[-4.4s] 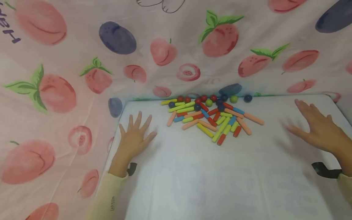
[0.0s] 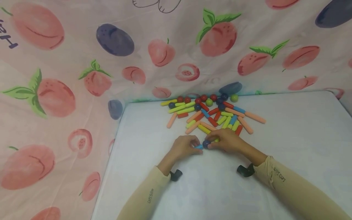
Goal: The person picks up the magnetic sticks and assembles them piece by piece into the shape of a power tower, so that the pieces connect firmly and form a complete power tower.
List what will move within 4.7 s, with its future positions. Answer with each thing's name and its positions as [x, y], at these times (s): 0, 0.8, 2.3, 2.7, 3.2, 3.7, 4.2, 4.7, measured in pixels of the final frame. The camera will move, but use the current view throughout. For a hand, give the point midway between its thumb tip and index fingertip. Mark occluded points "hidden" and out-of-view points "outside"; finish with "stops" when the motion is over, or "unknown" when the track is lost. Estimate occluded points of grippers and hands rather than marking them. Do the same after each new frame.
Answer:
short blue magnetic stick: [199, 147] [196, 156] [203, 160] stops
dark blue magnetic ball: [206, 144] [207, 148] [201, 148] stops
short red magnetic stick: [222, 140] [222, 140] [222, 144] [218, 148] [212, 149] stops
right hand: [207, 143] [232, 131] [224, 147] [220, 149] [215, 150] [214, 142] [221, 106] [220, 108]

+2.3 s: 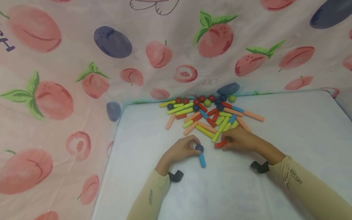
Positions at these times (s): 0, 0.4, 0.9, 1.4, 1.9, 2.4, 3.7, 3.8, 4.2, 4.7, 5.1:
short red magnetic stick: [221, 144] [217, 148] [211, 149] stops
dark blue magnetic ball: [220, 108] [220, 108] [220, 108] [220, 108] [220, 106] [220, 107] [221, 138] [221, 142] [219, 147] stops
right hand: [223, 147] [218, 149] [213, 150] [213, 143] [219, 107] [218, 108] [218, 139] [219, 144] [217, 149] [230, 103] [232, 100]

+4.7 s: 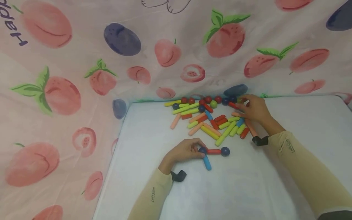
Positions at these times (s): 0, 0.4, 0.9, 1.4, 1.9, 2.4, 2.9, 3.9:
green magnetic ball: [241, 101] [241, 102] [225, 141] [220, 167] stops
right hand: [237, 104] [239, 102] [225, 141] [219, 169] stops

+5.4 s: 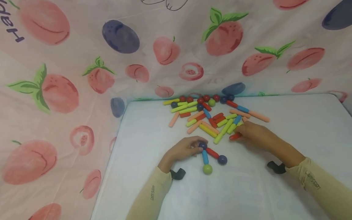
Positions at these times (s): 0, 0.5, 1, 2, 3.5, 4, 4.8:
green magnetic ball: [207, 169] [207, 169] [206, 169] [205, 168] [198, 164] stops
short red magnetic stick: [235, 137] [216, 165] [215, 166] [214, 163] [210, 165] stops
short lime magnetic stick: [239, 127] [239, 127] [239, 127] [239, 127] hidden hidden [211, 140]
right hand: [237, 138] [216, 166] [216, 166] [216, 154] [233, 129] [236, 130] [210, 140]

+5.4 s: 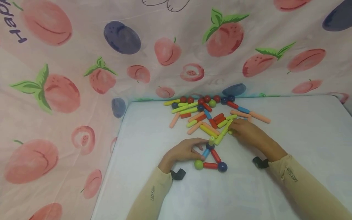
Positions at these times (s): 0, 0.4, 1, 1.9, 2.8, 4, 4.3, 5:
dark blue magnetic ball: [210, 146] [210, 146] [210, 146] [211, 147] hidden [222, 156] stops
short red magnetic stick: [216, 156] [216, 156] [216, 156] [216, 156] hidden [217, 164] stops
dark blue magnetic ball: [222, 167] [222, 167] [222, 167] [222, 167] [222, 167] [210, 176] stops
green magnetic ball: [199, 165] [199, 165] [199, 165] [199, 165] [199, 165] [199, 152] stops
short red magnetic stick: [211, 166] [211, 166] [211, 166] [211, 166] [211, 166] [204, 164] stops
short lime magnetic stick: [212, 141] [212, 141] [212, 141] [212, 141] [212, 141] [226, 152] stops
short lime magnetic stick: [230, 131] [229, 130] [222, 162] [223, 165] [223, 165] [211, 172] stops
short blue magnetic stick: [239, 122] [239, 122] [239, 122] [228, 133] [200, 163] [199, 151] stops
right hand: [230, 133] [230, 132] [221, 162] [227, 136] [205, 160] [224, 102] stops

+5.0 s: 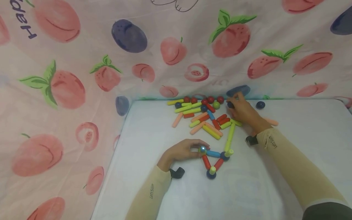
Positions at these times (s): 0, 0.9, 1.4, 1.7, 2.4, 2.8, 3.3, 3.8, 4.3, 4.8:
dark blue magnetic ball: [230, 105] [234, 144] [230, 147] [230, 148] [231, 149] [234, 153] stops
dark blue magnetic ball: [260, 105] [260, 105] [260, 105] [260, 105] [268, 106] [232, 118] [208, 140] stops
green magnetic ball: [216, 105] [216, 105] [216, 105] [216, 105] [216, 105] [216, 105] [216, 105] [216, 105] [217, 109] [216, 132]
right hand: [229, 104] [230, 148] [225, 151] [237, 139] [266, 107] [231, 120] [209, 141] [214, 123] [217, 109] [215, 133]

